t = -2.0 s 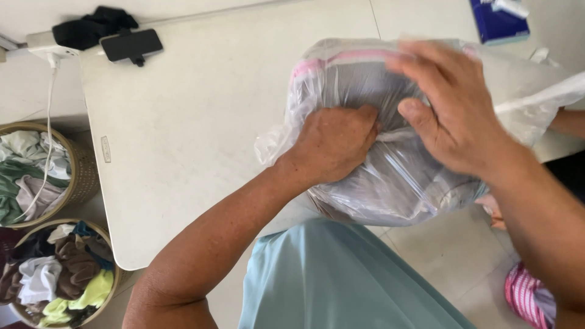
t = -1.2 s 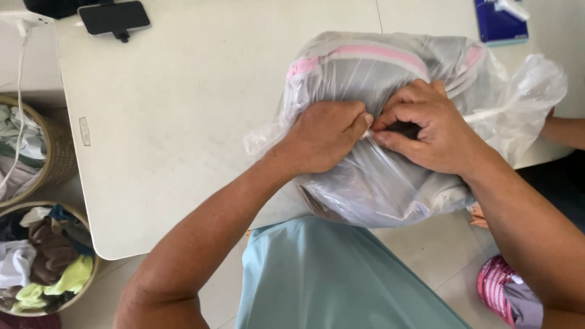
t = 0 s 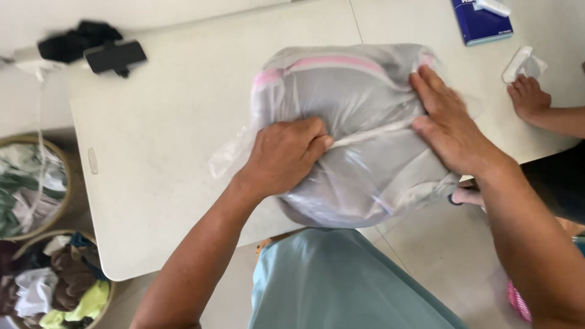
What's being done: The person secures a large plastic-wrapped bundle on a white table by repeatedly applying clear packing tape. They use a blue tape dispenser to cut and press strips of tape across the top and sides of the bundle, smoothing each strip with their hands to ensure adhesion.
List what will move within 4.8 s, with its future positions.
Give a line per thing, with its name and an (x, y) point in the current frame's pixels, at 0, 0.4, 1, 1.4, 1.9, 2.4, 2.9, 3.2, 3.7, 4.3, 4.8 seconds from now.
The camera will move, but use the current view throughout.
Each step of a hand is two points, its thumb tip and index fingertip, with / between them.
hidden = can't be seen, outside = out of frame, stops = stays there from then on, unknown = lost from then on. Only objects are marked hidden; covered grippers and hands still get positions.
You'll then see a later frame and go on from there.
grey and pink bundle wrapped in clear plastic: (356, 135) (352, 131) (344, 132) (349, 130) (350, 132) (323, 126) (328, 128) (323, 126) (325, 131) (321, 130) (319, 131)
left hand: (324, 137)/(310, 150) (314, 141)/(306, 155) (309, 143)/(301, 158) (310, 141)/(303, 151) (324, 140)/(310, 151) (317, 141)/(309, 150) (317, 141)/(309, 148) (293, 142)/(290, 150) (292, 137)/(268, 160) (297, 141)/(278, 152) (318, 151)/(294, 116)
right hand: (416, 118)/(414, 75) (502, 120)/(497, 121) (446, 134)/(444, 138) (434, 172)/(438, 169) (467, 146)/(472, 136) (338, 147)/(336, 141) (339, 151)/(348, 142) (335, 151)/(329, 136) (305, 150)/(309, 152) (306, 131)/(310, 148) (313, 143)/(322, 155)

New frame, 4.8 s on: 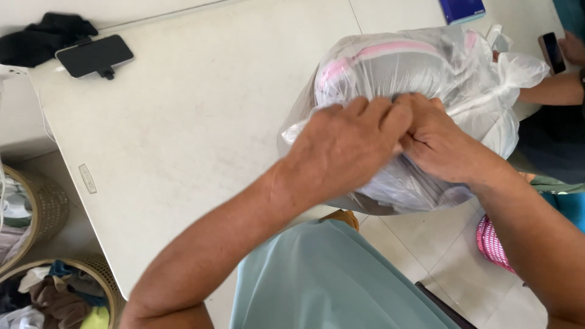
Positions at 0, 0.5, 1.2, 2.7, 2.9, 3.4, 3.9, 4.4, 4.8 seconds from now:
grey and pink bundle wrapped in clear plastic: (402, 121) (395, 122) (413, 116) (398, 112) (426, 115) (407, 115) (382, 111) (385, 110) (400, 114)
left hand: (404, 141)/(392, 108) (373, 129)/(363, 153) (363, 147)/(353, 162) (341, 142)/(336, 153) (357, 143)/(350, 158) (373, 142)/(363, 153) (371, 142)/(359, 151) (354, 147)/(345, 152) (353, 113)/(315, 137)
right hand: (390, 132)/(394, 144) (385, 148)/(385, 141) (481, 115)/(462, 72) (428, 145)/(430, 141) (474, 137)/(476, 139) (416, 145)/(409, 139) (395, 139)/(417, 115) (399, 146)/(386, 126) (372, 137)/(367, 147)

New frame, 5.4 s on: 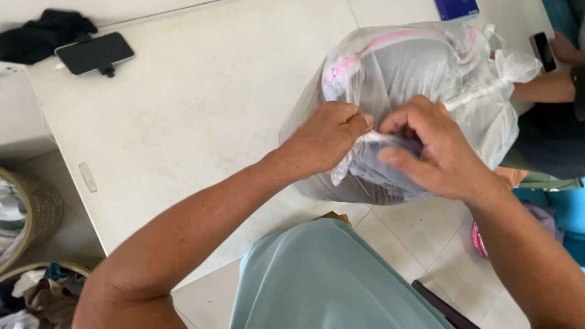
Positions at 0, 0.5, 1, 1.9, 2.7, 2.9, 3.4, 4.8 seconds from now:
grey and pink bundle wrapped in clear plastic: (404, 111) (411, 116) (408, 115) (398, 116) (384, 118) (397, 109) (430, 110) (435, 96)
left hand: (371, 117)/(344, 136) (375, 140)/(354, 143) (390, 123)/(366, 120) (326, 143)/(326, 151) (323, 142)/(318, 151) (328, 143)/(326, 150) (360, 143)/(356, 149) (365, 148)/(355, 169)
right hand: (384, 154)/(384, 138) (383, 136)/(376, 152) (372, 141)/(366, 144) (475, 112)/(470, 113) (441, 133)/(438, 136) (434, 149)/(433, 148) (551, 164)/(537, 145) (357, 171)/(371, 149)

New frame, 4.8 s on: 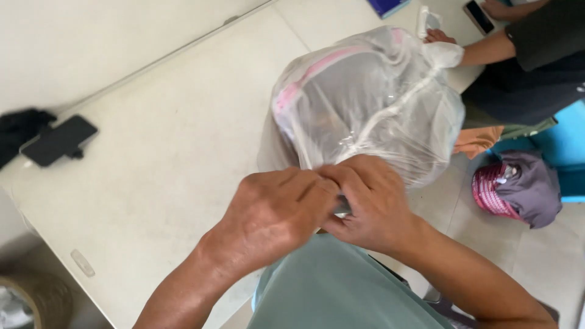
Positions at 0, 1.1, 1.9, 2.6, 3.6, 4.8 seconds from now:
grey and pink bundle wrapped in clear plastic: (366, 114) (390, 123) (408, 111) (402, 107) (411, 93) (411, 90)
left hand: (317, 181)/(314, 202) (360, 142)/(364, 143) (405, 119)/(373, 124) (408, 110)/(378, 123) (403, 107)/(385, 123) (397, 100)/(384, 116)
right hand: (324, 195)/(329, 172) (374, 147)/(373, 143) (417, 142)/(408, 83) (392, 109)/(391, 120) (417, 97)/(413, 101) (408, 131)/(408, 132)

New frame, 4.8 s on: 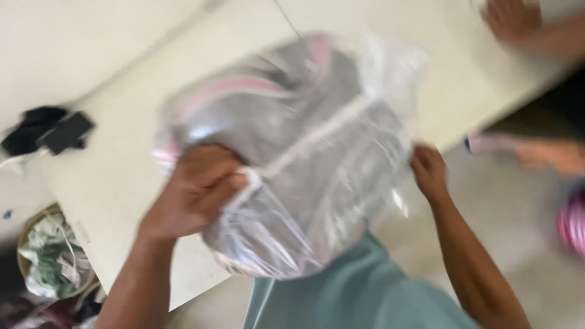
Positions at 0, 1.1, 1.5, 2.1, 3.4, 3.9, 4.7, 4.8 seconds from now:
grey and pink bundle wrapped in clear plastic: (288, 155) (248, 181) (275, 171) (291, 161) (246, 129) (248, 123) (244, 125) (243, 127)
left hand: (248, 173)/(236, 187) (245, 189)/(237, 201) (282, 182)/(272, 190) (302, 173)/(280, 159) (247, 128)/(238, 129) (263, 124)/(247, 113) (248, 125)/(256, 109) (244, 123)/(255, 109)
right hand: (413, 157)/(414, 158) (256, 183)/(283, 188) (290, 176)/(310, 184) (304, 158)/(326, 142) (329, 96)/(334, 86) (266, 184)/(279, 149) (397, 123)/(393, 130) (394, 123)/(393, 131)

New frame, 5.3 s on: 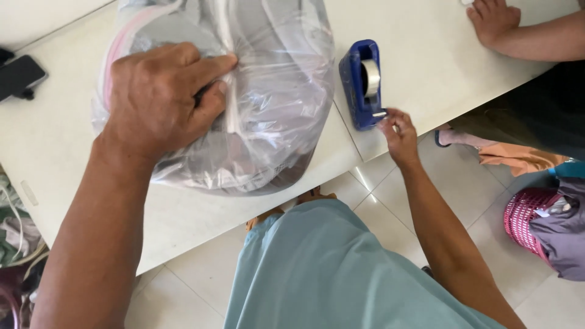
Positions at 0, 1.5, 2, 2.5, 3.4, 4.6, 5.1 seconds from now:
grey and pink bundle wrapped in clear plastic: (218, 87) (209, 76) (204, 74) (215, 79) (216, 90) (225, 90) (201, 87)
left hand: (213, 77)/(230, 60) (215, 83)/(219, 90) (230, 91)/(219, 81) (241, 103)/(232, 63) (236, 97)/(232, 60) (241, 100)/(240, 64) (240, 100)/(234, 69)
right hand: (381, 121)/(384, 118) (237, 106)/(261, 113) (258, 103)/(288, 61) (410, 60)/(408, 70) (369, 111)/(371, 115) (382, 147)/(381, 146) (241, 120)/(267, 136)

